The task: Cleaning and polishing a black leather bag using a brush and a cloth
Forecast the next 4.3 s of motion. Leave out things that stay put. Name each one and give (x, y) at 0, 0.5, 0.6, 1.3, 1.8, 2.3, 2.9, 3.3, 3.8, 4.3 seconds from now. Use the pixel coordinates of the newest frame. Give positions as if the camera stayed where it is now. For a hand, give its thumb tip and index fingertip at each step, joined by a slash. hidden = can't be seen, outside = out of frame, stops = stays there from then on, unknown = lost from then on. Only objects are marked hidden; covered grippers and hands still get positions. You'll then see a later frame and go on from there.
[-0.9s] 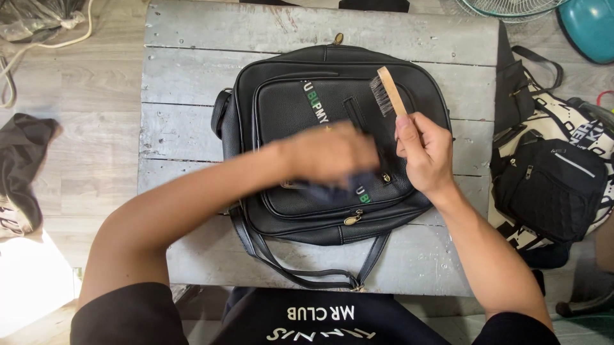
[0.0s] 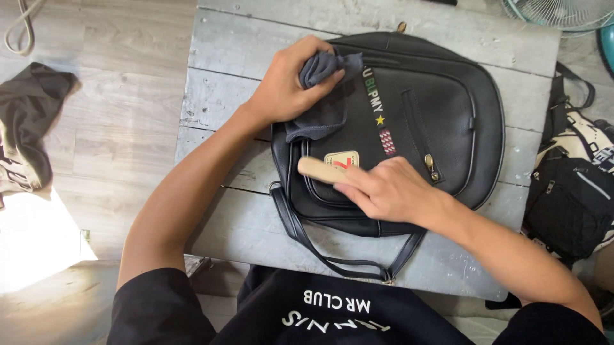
wooden bristle brush: (328, 173) (364, 142) (340, 185) (415, 122) (443, 105) (341, 143) (349, 168) (352, 207) (427, 127) (436, 125)
dark gray cloth: (321, 91) (321, 94) (321, 95) (349, 208) (361, 175) (324, 81) (323, 85) (322, 83) (352, 141) (343, 145)
left hand: (334, 81)/(330, 62) (334, 81)/(330, 65) (334, 81)/(329, 65) (364, 203)/(392, 180) (381, 172)/(404, 146) (334, 79)/(330, 58) (333, 81)/(330, 58) (330, 82)/(329, 59) (368, 136)/(374, 125) (340, 155)/(360, 128)
right hand: (349, 178)/(355, 176) (371, 163)/(389, 170) (365, 182)/(384, 190) (431, 145)/(430, 165) (455, 131)/(440, 155) (355, 164)/(373, 170) (361, 187)/(384, 195) (377, 208)/(389, 210) (437, 151)/(437, 172) (446, 147)/(443, 171)

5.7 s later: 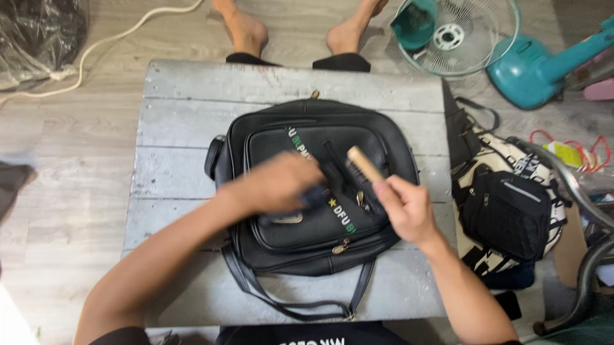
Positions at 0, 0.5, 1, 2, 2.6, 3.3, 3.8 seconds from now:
wooden bristle brush: (365, 168) (358, 178) (357, 187) (336, 173) (348, 167) (361, 149) (357, 156)
dark gray cloth: (305, 199) (308, 249) (277, 163) (275, 164) (276, 164) (319, 255) (320, 264)
left hand: (303, 202)/(318, 176) (318, 232)/(325, 218) (282, 169)/(281, 143) (282, 168)/(280, 143) (282, 171)/(283, 144) (327, 244)/(342, 223) (327, 252)/(341, 231)
right hand: (375, 189)/(376, 205) (371, 193)/(376, 210) (357, 214)/(372, 216) (338, 195)/(358, 198) (355, 188)/(365, 195) (371, 167)/(372, 186) (369, 173)/(377, 192)

